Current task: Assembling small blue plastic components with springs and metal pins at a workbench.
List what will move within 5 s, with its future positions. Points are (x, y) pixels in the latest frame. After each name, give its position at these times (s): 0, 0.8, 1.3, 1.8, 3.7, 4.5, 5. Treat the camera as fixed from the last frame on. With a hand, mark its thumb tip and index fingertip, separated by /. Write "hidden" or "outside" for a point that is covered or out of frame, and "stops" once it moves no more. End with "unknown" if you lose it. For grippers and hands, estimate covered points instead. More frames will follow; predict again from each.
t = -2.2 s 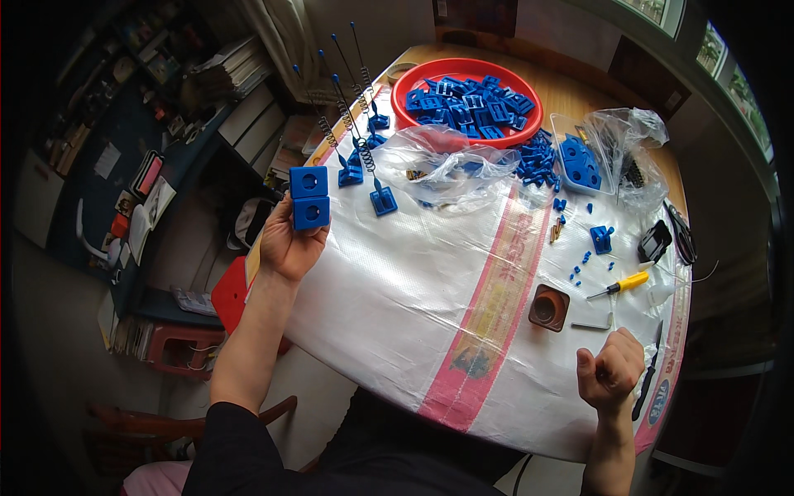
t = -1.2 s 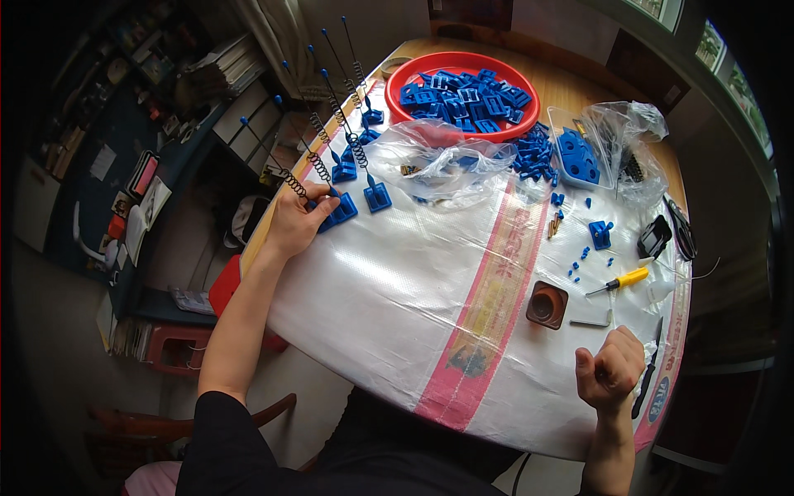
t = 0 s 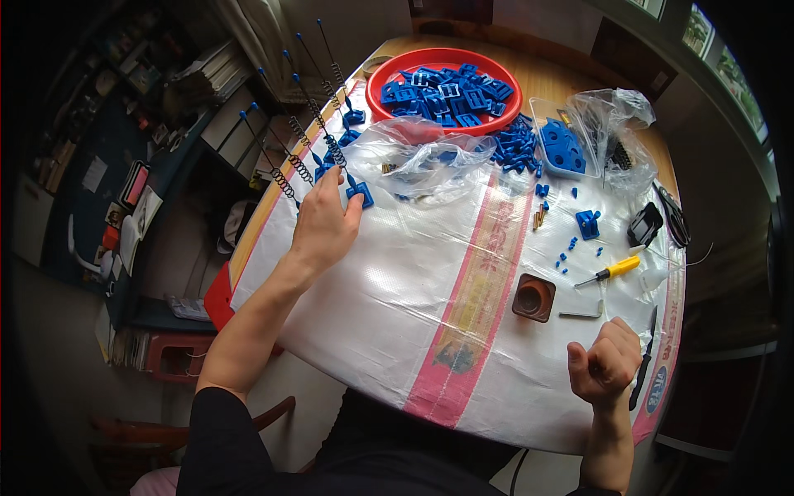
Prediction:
spring antenna with blue base: (357, 192) (421, 212) (437, 149) (378, 171) (357, 190) stops
bunch of spring antennas with blue bases: (328, 162) (328, 162) (328, 162) (328, 162) (328, 162) (331, 164) (314, 152)
spring antenna with blue base: (347, 136) (347, 136) (347, 136) (347, 136) (347, 136) (347, 136) (324, 134)
left hand: (357, 199)/(342, 174) (410, 179)/(420, 166) (417, 125)/(450, 129) (382, 160)/(380, 140) (342, 218)/(337, 195) (343, 147)/(345, 112) (304, 112)/(314, 123)

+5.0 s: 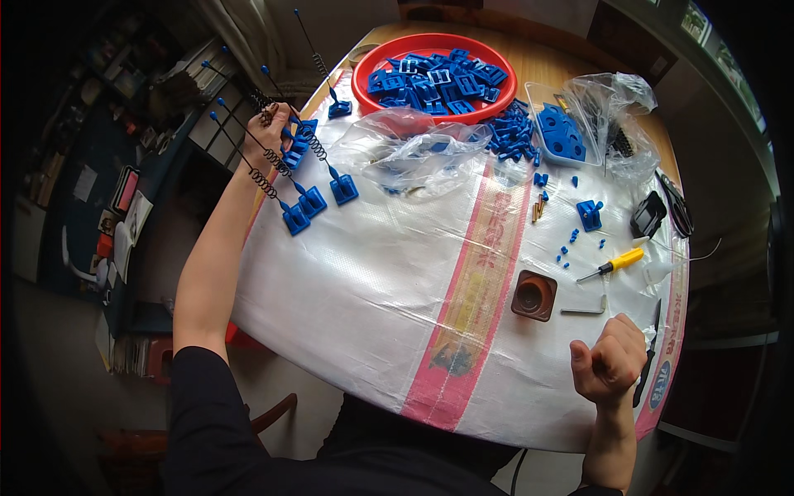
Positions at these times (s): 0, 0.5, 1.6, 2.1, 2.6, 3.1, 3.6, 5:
bunch of spring antennas with blue bases: (296, 148) (190, 198) (447, 272) (438, 252) (441, 242) (430, 232) (425, 227) (413, 222)
spring antenna with blue base: (305, 129) (201, 159) (480, 254) (471, 239) (480, 235) (519, 227) (514, 249) (526, 304)
left hand: (284, 107)/(295, 117) (185, 183)/(193, 169) (470, 233)/(469, 232) (452, 229)/(466, 208) (462, 228)/(472, 212) (446, 218)/(450, 207) (430, 225)/(434, 193) (336, 242)/(330, 216)
right hand: (570, 340)/(603, 366) (567, 343)/(598, 367) (566, 341)/(600, 368) (562, 338)/(593, 362) (483, 241)/(489, 207) (522, 221)/(524, 209) (518, 231)/(516, 216) (526, 286)/(521, 261)

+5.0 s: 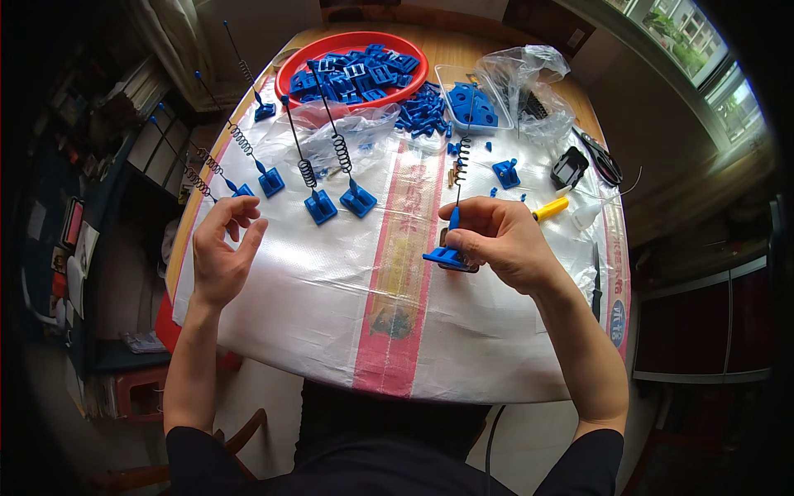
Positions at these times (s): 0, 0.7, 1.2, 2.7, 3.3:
spring antenna with blue base: (449, 250) (456, 267) (432, 254) (423, 249) (439, 274)
left hand: (269, 227)/(262, 203) (462, 233)/(467, 237) (424, 207)/(440, 215) (426, 235)/(434, 211) (434, 267)/(444, 258)
right hand: (448, 238)/(442, 219) (465, 254)/(475, 214) (498, 256)/(507, 238) (516, 251)/(521, 238) (544, 242)/(544, 239)

